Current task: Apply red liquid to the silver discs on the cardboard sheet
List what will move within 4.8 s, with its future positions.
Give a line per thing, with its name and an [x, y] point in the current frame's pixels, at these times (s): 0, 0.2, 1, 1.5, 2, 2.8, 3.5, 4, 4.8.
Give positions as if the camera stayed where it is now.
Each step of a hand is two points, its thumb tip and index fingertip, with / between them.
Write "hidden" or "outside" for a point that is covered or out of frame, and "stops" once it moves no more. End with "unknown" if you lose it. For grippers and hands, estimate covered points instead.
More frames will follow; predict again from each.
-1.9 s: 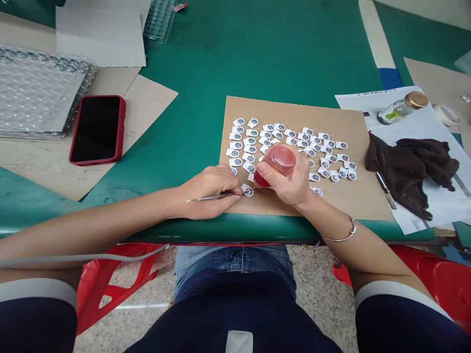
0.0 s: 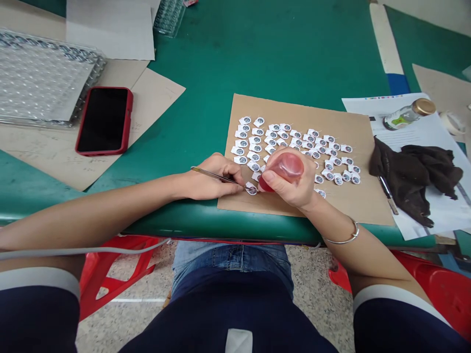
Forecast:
squeeze bottle of red liquid: [282, 170] [282, 170] [282, 173] [280, 173] [278, 174] [335, 141] [318, 137] [308, 136] [283, 146]
metal tweezers with yellow end: [219, 177] [219, 177] [220, 176] [219, 176] [219, 176] [216, 173] [227, 180] [227, 186] [230, 206]
left hand: [242, 188]/[239, 191] [242, 188]/[239, 191] [242, 188]/[241, 191] [241, 188]/[241, 190] [240, 188]/[241, 190] [245, 178]/[246, 178] [246, 178]/[252, 174] [245, 177]/[253, 175] [248, 183]/[243, 186]
right hand: [261, 176]/[269, 167] [260, 177]/[268, 168] [261, 179]/[267, 169] [261, 180]/[266, 169] [259, 180]/[264, 170] [354, 125]/[323, 141] [322, 122]/[309, 135] [308, 125]/[300, 134] [271, 147]/[273, 143]

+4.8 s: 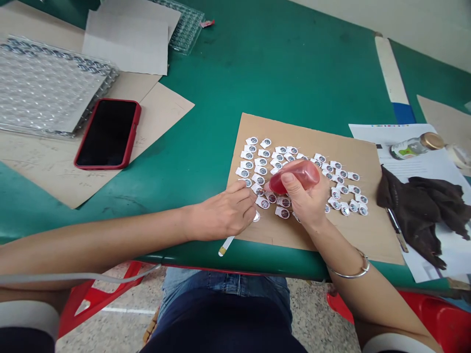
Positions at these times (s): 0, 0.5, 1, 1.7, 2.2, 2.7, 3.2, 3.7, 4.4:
squeeze bottle of red liquid: [294, 177] [294, 178] [295, 176] [298, 176] [300, 179] [300, 183] [309, 184] [302, 184] [301, 188]
metal tweezers with yellow end: [233, 235] [232, 236] [232, 235] [232, 233] [232, 231] [232, 230] [230, 204] [229, 204] [228, 194]
left hand: [254, 212]/[248, 213] [254, 212]/[247, 214] [255, 212]/[247, 214] [255, 211]/[249, 214] [255, 210]/[250, 213] [253, 208]/[249, 212] [251, 202]/[254, 203] [250, 202]/[254, 203] [250, 195]/[253, 196]
right hand: [280, 177]/[283, 172] [281, 177]/[284, 171] [282, 174]/[284, 170] [282, 175]/[287, 170] [282, 179]/[290, 171] [277, 183]/[288, 177] [295, 179]/[298, 176] [285, 180]/[291, 179] [279, 186]/[288, 180]

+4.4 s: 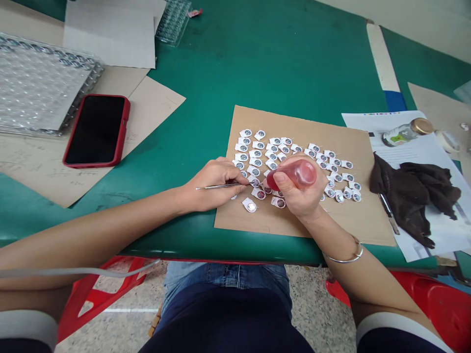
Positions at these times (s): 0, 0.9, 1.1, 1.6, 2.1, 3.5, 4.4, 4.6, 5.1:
squeeze bottle of red liquid: [294, 176] [291, 177] [291, 177] [289, 177] [287, 179] [321, 137] [285, 148] stops
metal tweezers with yellow end: [223, 186] [222, 183] [222, 182] [223, 178] [223, 175] [229, 186] [233, 210] stops
left hand: [245, 186]/[248, 187] [244, 185]/[247, 186] [243, 186]/[246, 186] [243, 185]/[246, 185] [245, 184]/[246, 183] [246, 181]/[254, 179] [254, 186]/[246, 190] stops
right hand: [273, 175]/[281, 169] [272, 177]/[280, 171] [273, 177]/[279, 172] [270, 178]/[277, 171] [269, 178]/[275, 171] [323, 118]/[314, 136] [269, 145]/[272, 146] stops

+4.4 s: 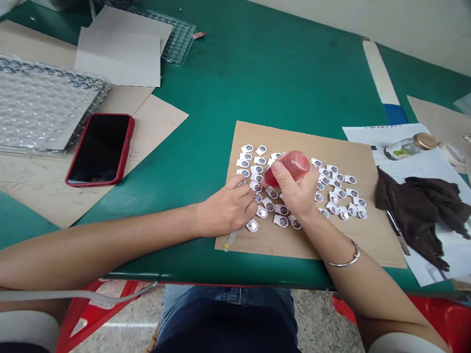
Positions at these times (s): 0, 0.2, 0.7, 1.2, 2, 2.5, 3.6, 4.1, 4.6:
metal tweezers with yellow end: [235, 231] [235, 231] [235, 231] [235, 230] [236, 228] [234, 218] [230, 204] [230, 200] [229, 196]
left hand: [256, 206]/[248, 209] [255, 205]/[248, 209] [256, 205]/[248, 208] [255, 204]/[246, 208] [256, 204]/[245, 209] [253, 200]/[248, 205] [251, 198]/[251, 200] [249, 197]/[250, 199] [248, 196]/[250, 199]
right hand: [272, 166]/[275, 165] [271, 166]/[274, 165] [273, 166]/[276, 164] [273, 165]/[279, 161] [269, 169]/[280, 167] [266, 173]/[279, 170] [271, 171]/[281, 170] stops

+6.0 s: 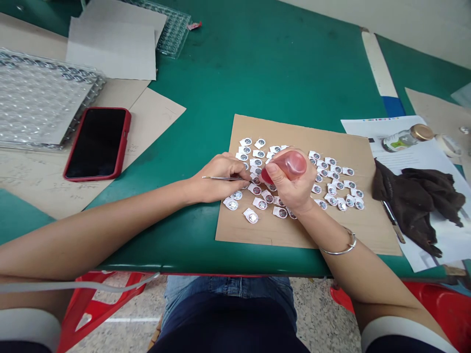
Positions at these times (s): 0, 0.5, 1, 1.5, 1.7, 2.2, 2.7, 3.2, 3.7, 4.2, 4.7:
squeeze bottle of red liquid: [286, 167] [333, 150] [383, 136] [351, 161] [340, 163] [311, 170] [308, 169] [309, 168] [310, 168] [313, 167] [314, 169]
metal tweezers with yellow end: [226, 178] [223, 171] [246, 162] [254, 212] [254, 212] [254, 227] [254, 228] [254, 226] [254, 227] [254, 223] [253, 219]
left hand: [247, 183]/[249, 185] [252, 179]/[251, 178] [277, 169]/[276, 165] [269, 199]/[273, 200] [269, 199]/[270, 200] [273, 203]/[263, 207] [273, 202]/[262, 207] [273, 203]/[262, 207] [275, 204]/[264, 207] [270, 201]/[263, 206] [266, 200]/[264, 205]
right hand: [266, 168]/[274, 162] [335, 131]/[322, 141] [393, 121]/[372, 130] [350, 148]/[338, 156] [337, 152]/[328, 159] [294, 166]/[297, 164] [292, 165]/[295, 164] [293, 164]/[296, 164] [294, 163]/[297, 163] [296, 163]/[299, 164] [296, 166]/[302, 166]

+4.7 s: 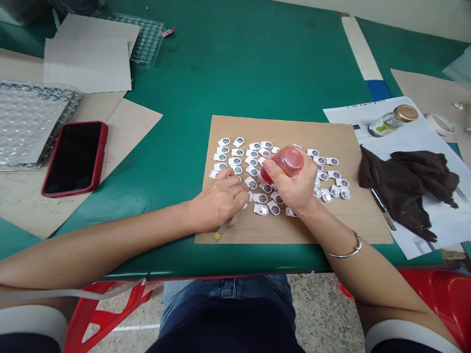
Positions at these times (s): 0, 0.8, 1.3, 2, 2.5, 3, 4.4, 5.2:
squeeze bottle of red liquid: [283, 165] [282, 171] [284, 171] [286, 172] [283, 174] [280, 177] [277, 177] hidden
metal tweezers with yellow end: [230, 221] [225, 193] [223, 186] [222, 182] [221, 182] [222, 180] [222, 174] [172, 147]
left hand: [243, 200]/[241, 205] [244, 191]/[245, 195] [244, 189]/[244, 191] [242, 188]/[244, 191] [242, 188]/[244, 191] [243, 189]/[243, 190] [246, 187]/[245, 186] [220, 157]/[214, 153]
right hand: [264, 163]/[272, 162] [260, 173]/[272, 168] [262, 170]/[273, 166] [265, 172]/[273, 169] [261, 173]/[271, 169] [260, 176]/[269, 171] [257, 176]/[266, 171] unknown

